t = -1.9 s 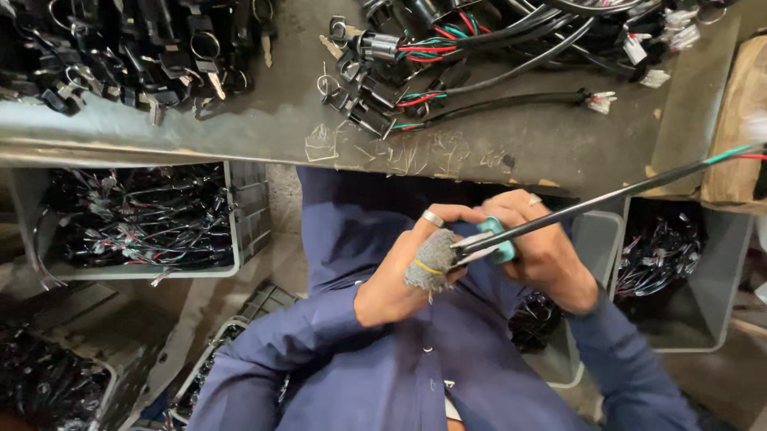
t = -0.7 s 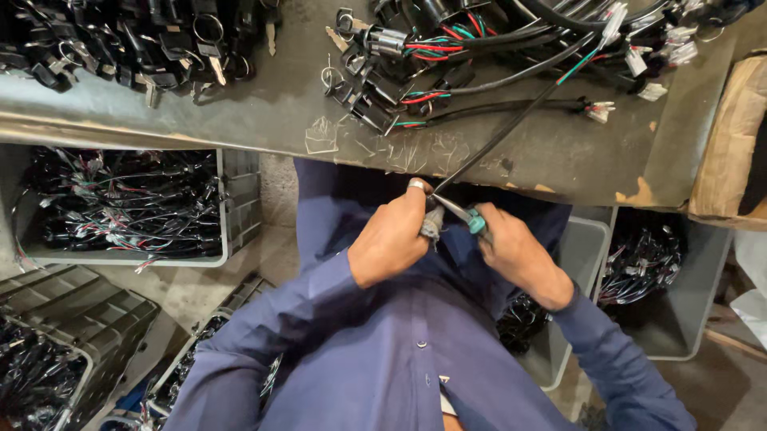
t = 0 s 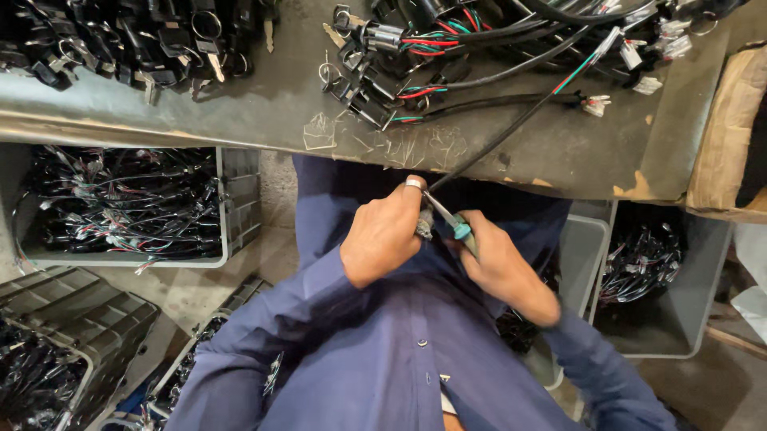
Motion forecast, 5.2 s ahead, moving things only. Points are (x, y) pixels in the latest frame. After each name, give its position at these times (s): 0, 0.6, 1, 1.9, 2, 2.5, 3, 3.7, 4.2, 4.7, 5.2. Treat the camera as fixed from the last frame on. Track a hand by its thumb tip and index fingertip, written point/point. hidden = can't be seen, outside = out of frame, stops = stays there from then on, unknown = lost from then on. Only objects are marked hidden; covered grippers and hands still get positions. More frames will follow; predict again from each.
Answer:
teal-handled needle-nose pliers: (461, 230) (534, 199) (557, 131) (574, 109) (574, 109) (574, 109) (574, 109) (574, 109) (574, 109) (588, 199) (492, 227)
black ignition switch with cable: hidden hidden hidden (566, 228) (558, 216) (552, 200) (536, 196) (519, 170) (554, 209) (504, 130) (528, 203)
left hand: (413, 221)/(417, 183) (320, 149)/(296, 82) (397, 60)/(434, 15) (490, 250)/(497, 231) (472, 241)/(484, 224) (463, 224)/(471, 186) (479, 228)/(489, 189) (459, 210)/(462, 171) (482, 223)/(488, 194) (437, 175)/(444, 173) (448, 213)/(463, 201)
right hand: (460, 248)/(457, 223) (516, 197)/(524, 176) (561, 169)/(575, 135) (590, 159)/(548, 175) (588, 165)/(544, 177) (505, 213)/(506, 198) (493, 191)/(501, 196) (467, 250)/(468, 205) (496, 242)/(486, 224) (567, 202)/(572, 194) (492, 242)/(485, 200)

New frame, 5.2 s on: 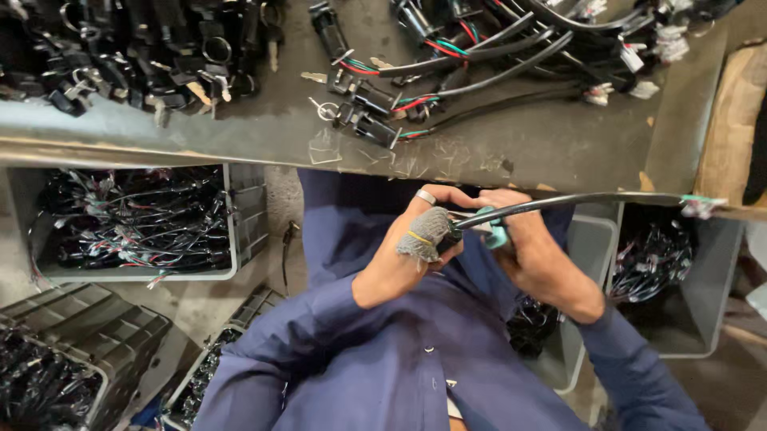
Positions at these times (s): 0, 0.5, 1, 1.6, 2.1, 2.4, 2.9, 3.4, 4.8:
teal-handled needle-nose pliers: (494, 231) (493, 230) (483, 224) (474, 225) (470, 224) (469, 228) (470, 227) (462, 232) (541, 129)
black ignition switch with cable: (527, 207) (522, 216) (482, 158) (475, 157) (475, 159) (475, 161) (474, 156) (481, 159) hidden
left hand: (450, 218)/(464, 206) (454, 248)/(463, 214) (441, 233)/(443, 205) (438, 224)/(431, 215) (438, 226)/(431, 213) (432, 230)/(425, 208) (420, 227)/(418, 195) (414, 227)/(415, 190) outside
right hand: (495, 246)/(486, 205) (490, 238)/(480, 206) (496, 241)/(477, 205) (486, 237)/(478, 221) (478, 236)/(468, 217) (475, 240)/(469, 220) (471, 236)/(469, 213) (464, 248)/(465, 222) (544, 160)/(564, 116)

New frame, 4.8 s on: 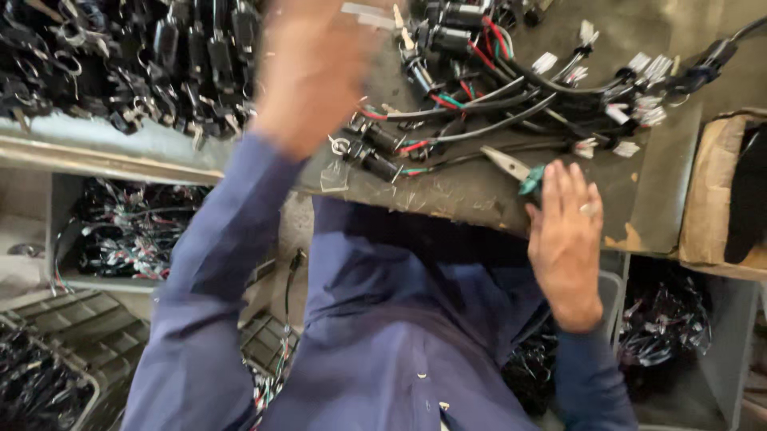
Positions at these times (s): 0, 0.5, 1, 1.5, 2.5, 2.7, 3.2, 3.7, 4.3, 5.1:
teal-handled needle-nose pliers: (532, 180) (561, 167) (561, 167) (561, 167) (561, 167) (561, 167) (561, 167) (561, 167) (561, 167) (552, 301)
black ignition switch with cable: hidden (540, 47) (519, 192) (536, 242) (542, 249) (556, 273) (551, 259) (505, 190) (536, 250) (511, 178)
left hand: (355, 62)/(356, 33) (496, 62)/(510, 30) (460, 243)/(465, 217) (488, 270)/(484, 259) (481, 273)/(487, 231) (469, 251)/(479, 218) (484, 267)/(490, 234) (456, 245)/(460, 214) (494, 294)/(498, 260) (454, 220)/(462, 218)
right hand: (534, 207)/(551, 169) (533, 193)/(535, 159) (658, 136)/(623, 121) (715, 188)/(666, 208) (522, 262)/(527, 247) (501, 267)/(508, 255) (509, 251)/(498, 252) (464, 275)/(461, 239) (491, 296)/(484, 279) (515, 314)/(517, 301)

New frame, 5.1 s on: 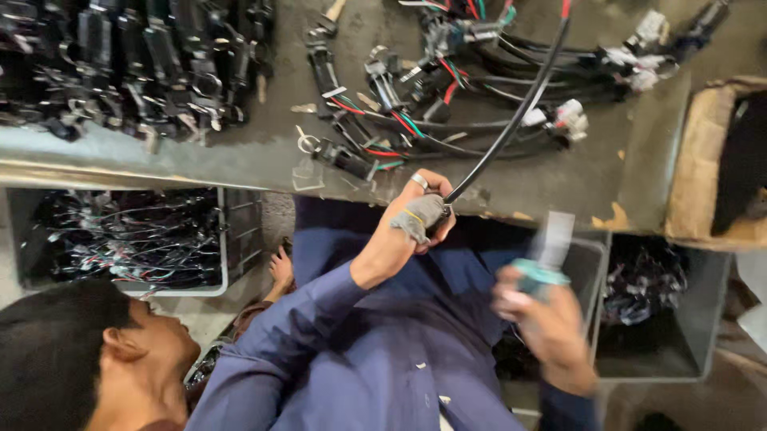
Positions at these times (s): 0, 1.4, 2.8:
teal-handled needle-nose pliers: (542, 274) (474, 244) (453, 259)
black ignition switch with cable: (494, 151) (472, 173) (478, 203)
left hand: (437, 200)/(445, 198) (439, 242)/(432, 226) (430, 268)/(442, 235)
right hand: (505, 290)/(507, 277) (483, 257)/(474, 234) (441, 266)/(443, 250)

